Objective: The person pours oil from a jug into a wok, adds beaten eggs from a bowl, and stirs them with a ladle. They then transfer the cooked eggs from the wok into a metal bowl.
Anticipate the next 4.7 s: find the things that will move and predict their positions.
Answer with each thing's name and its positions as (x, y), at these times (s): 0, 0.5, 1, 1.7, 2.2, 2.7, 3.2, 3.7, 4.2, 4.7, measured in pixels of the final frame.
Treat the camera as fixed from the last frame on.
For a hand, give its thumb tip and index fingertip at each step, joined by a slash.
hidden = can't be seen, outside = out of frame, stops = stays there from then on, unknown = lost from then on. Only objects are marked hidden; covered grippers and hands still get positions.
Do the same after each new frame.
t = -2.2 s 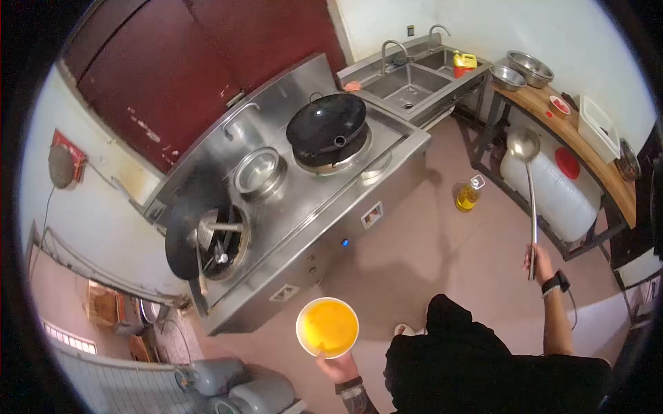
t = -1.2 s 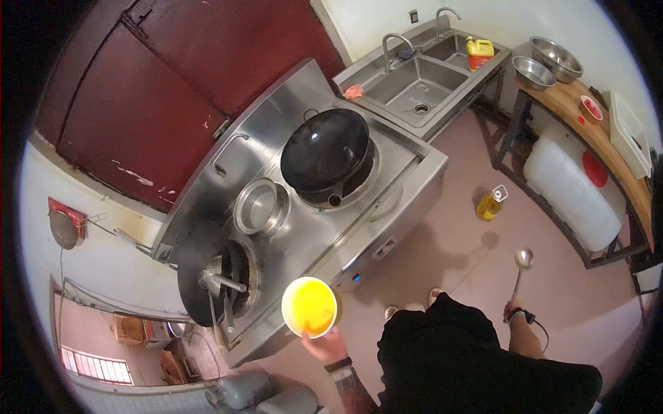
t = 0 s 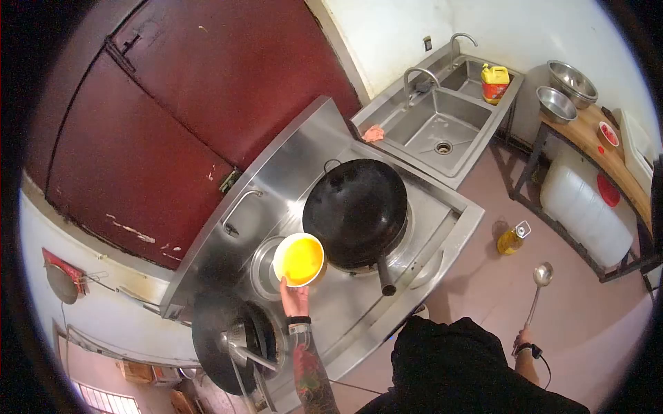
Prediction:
brown paper bowl: (299, 260) (309, 242) (323, 217) (316, 181) (314, 195) (316, 196) (330, 210) (323, 215) (315, 220) (314, 219)
long steel ladle: (537, 296) (527, 311) (545, 345) (549, 319) (552, 324) (560, 317) (558, 319) (548, 281) (532, 245) (510, 213)
left hand: (283, 279)/(289, 272) (288, 249)/(296, 247) (321, 213)/(308, 212) (321, 206)/(308, 181) (319, 221)/(302, 202) (329, 223)/(306, 207) (336, 234)/(316, 217) (329, 236)/(309, 221) (312, 229)/(304, 234) (309, 235)/(315, 232)
right hand: (528, 321)/(520, 332) (517, 339)/(510, 350) (528, 362)/(517, 370) (532, 347)/(523, 357) (535, 350)/(525, 359) (544, 346)/(537, 357) (541, 346)/(532, 358) (536, 321)/(529, 333) (527, 289)/(522, 300) (522, 255)/(524, 268)

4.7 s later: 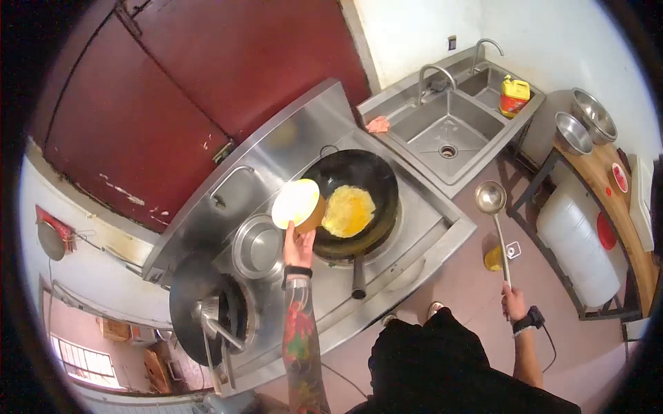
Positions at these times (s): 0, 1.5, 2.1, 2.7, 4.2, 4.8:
brown paper bowl: (298, 206) (293, 290) stops
long steel ladle: (501, 237) (444, 220) (376, 175) (354, 223) (366, 218) (368, 229)
left hand: (289, 223)/(297, 220) (315, 318)/(318, 319) (351, 338)/(352, 331) (367, 390)/(373, 387) (339, 379)/(345, 377) (353, 372)/(359, 368)
right hand: (505, 283)/(504, 296) (455, 279)/(455, 289) (414, 193)/(410, 183) (411, 239)/(393, 225) (416, 256)/(405, 234) (426, 239)/(403, 229)

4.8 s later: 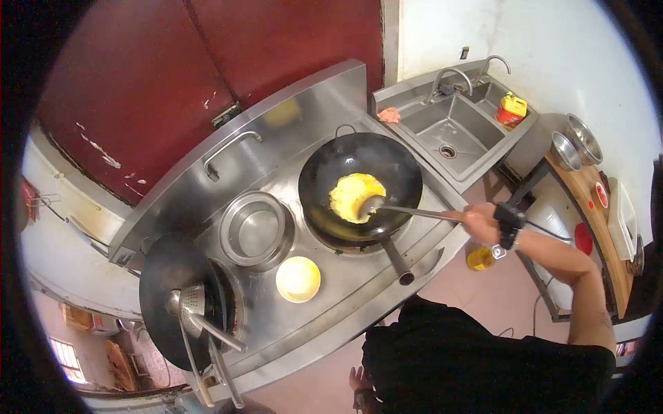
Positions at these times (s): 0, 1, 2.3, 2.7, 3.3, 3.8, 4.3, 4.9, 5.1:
long steel ladle: (409, 211) (409, 169) (400, 221) (409, 170) (414, 185) (415, 199) (379, 165) (412, 210) (388, 196)
left hand: (352, 370)/(355, 365) (353, 374)/(355, 370) (347, 371)/(353, 367) (346, 370)/(347, 367) (355, 356)/(356, 355) (365, 369)/(364, 369) (394, 363)/(393, 361) (364, 356)/(364, 354) (358, 356)/(359, 355)
right hand: (469, 223)/(448, 212) (448, 200)/(438, 184) (456, 250)/(441, 231) (443, 204)/(433, 188) (449, 216)/(441, 198) (473, 221)/(457, 205) (430, 182)/(412, 169) (475, 220)/(456, 207) (442, 219)/(429, 205)

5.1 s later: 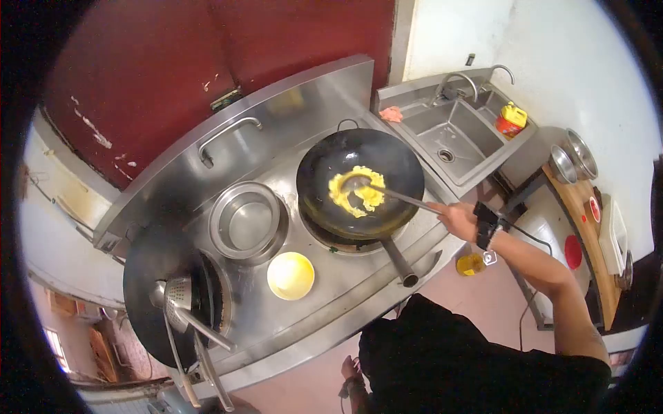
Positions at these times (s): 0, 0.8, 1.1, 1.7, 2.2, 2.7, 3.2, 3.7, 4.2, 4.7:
long steel ladle: (393, 195) (398, 183) (406, 188) (391, 205) (405, 165) (414, 175) (388, 206) (394, 205) (382, 195) (385, 208)
right hand: (446, 222)/(434, 207) (426, 219)/(422, 204) (443, 230)/(437, 213) (439, 241)/(432, 225) (448, 204)/(441, 187) (452, 213)/(445, 198) (437, 239)/(428, 221) (429, 235)/(422, 226) (420, 224)/(414, 208) (424, 242)/(417, 228)

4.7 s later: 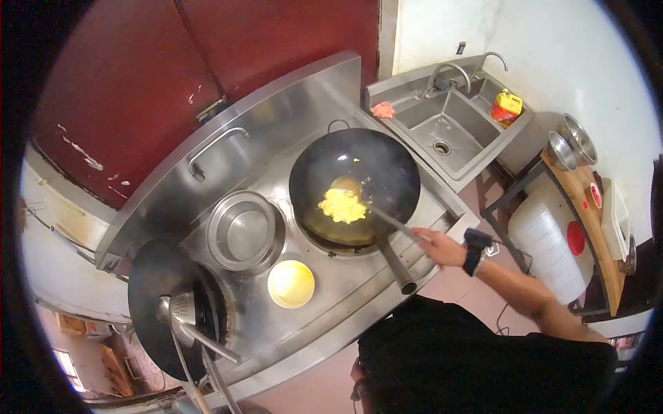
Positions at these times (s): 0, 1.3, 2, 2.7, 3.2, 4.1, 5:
long steel ladle: (379, 213) (397, 206) (380, 201) (387, 214) (407, 173) (397, 208) (379, 195)
right hand: (421, 247)/(414, 231) (442, 230)/(433, 219) (426, 228)/(418, 217) (443, 250)/(432, 232) (460, 197)/(453, 188) (444, 233)/(424, 213) (418, 223)/(407, 203)

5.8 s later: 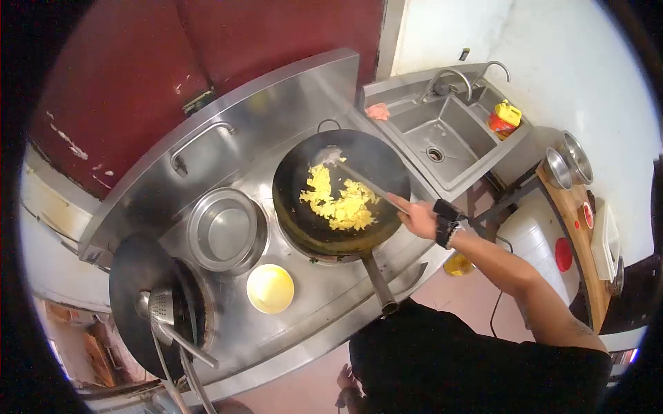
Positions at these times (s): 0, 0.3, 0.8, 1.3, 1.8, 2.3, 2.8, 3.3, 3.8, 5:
long steel ladle: (363, 180) (410, 212) (371, 200) (363, 200) (373, 215) (388, 214) (371, 168) (364, 188) (370, 214) (379, 170)
left hand: (349, 368)/(349, 363) (347, 367)/(343, 361) (342, 370)/(342, 364) (341, 374)/(341, 368) (336, 367)/(340, 364) (359, 287)/(371, 283) (384, 268)/(384, 270) (388, 268)/(386, 270) (389, 268)/(387, 269) (385, 272)/(386, 271)
right hand: (404, 215)/(391, 193) (462, 236)/(442, 219) (416, 226)/(402, 208) (409, 231)/(396, 210) (427, 239)/(410, 223) (439, 242)/(428, 224) (404, 210)/(404, 195) (400, 222)/(398, 211) (417, 239)/(414, 228) (422, 207)/(410, 189)

